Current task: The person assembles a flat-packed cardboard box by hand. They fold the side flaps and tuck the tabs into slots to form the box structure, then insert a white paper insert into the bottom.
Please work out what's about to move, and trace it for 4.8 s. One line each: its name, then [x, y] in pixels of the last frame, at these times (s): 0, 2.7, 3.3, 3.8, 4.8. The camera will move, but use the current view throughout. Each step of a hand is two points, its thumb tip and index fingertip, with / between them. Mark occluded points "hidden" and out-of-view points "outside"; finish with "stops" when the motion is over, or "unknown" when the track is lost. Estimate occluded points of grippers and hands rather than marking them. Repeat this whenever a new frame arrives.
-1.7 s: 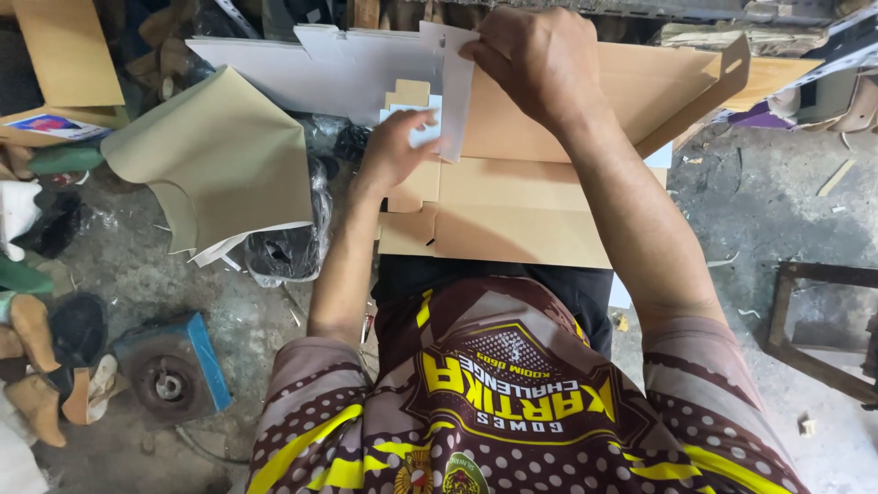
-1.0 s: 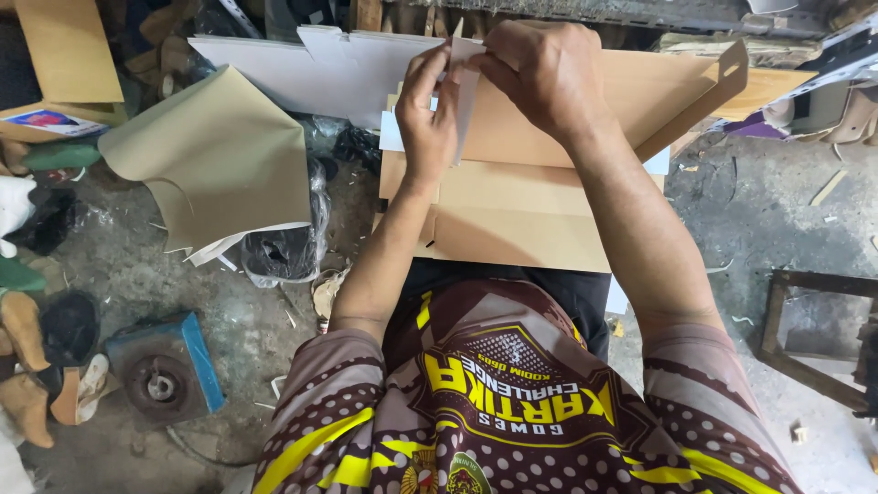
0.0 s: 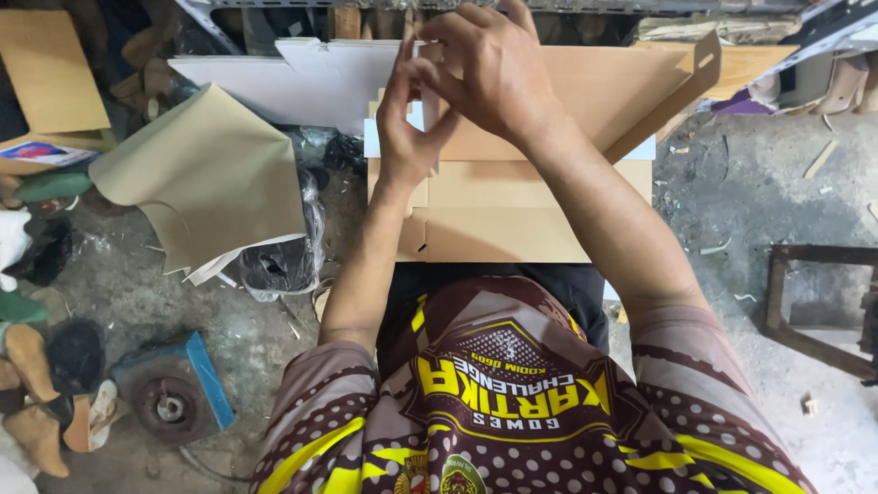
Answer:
brown and white cardboard box blank: [505, 162] [509, 145] [508, 150] [506, 148] [516, 142]
left hand: [459, 95]/[422, 53] [411, 11]/outside [423, 35]/[418, 54] [441, 63]/[428, 73] [436, 60]/[429, 59]

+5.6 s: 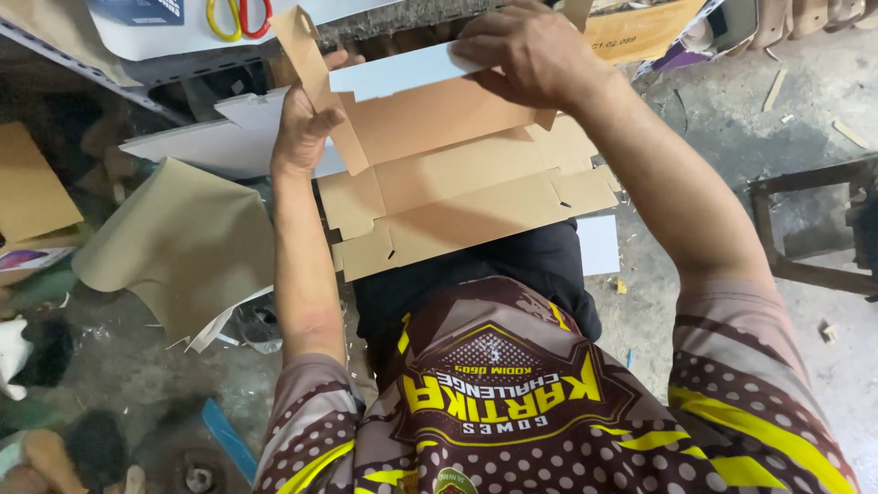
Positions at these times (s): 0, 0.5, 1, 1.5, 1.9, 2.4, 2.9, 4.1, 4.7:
left hand: [343, 108]/[343, 56] [341, 54]/[337, 41] [344, 53]/[343, 40] [349, 64]/[344, 62] [347, 70]/[340, 64] [358, 80]/[357, 79] [299, 68]/[294, 24] [405, 71]/[404, 69] [402, 67]/[403, 65]

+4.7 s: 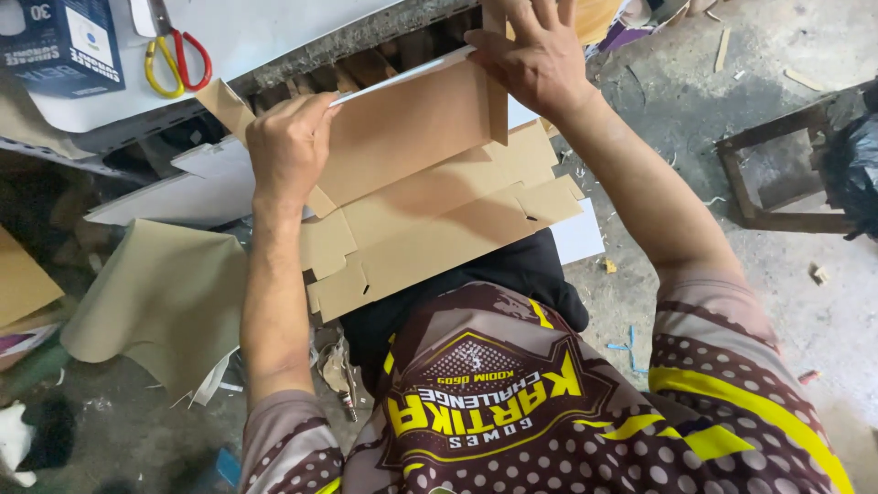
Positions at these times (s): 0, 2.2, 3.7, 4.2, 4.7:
brown and white cardboard box blank: [416, 170] [409, 176] [398, 150] [389, 133] [399, 128]

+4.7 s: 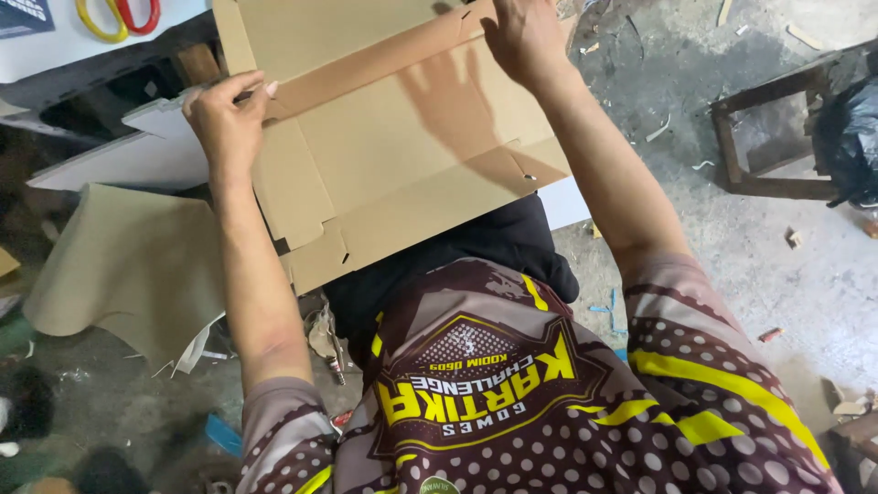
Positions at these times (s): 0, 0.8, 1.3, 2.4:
left hand: [274, 86]/[265, 79] [269, 82]/[258, 74] [392, 185]/[381, 130] [426, 192]/[435, 185]

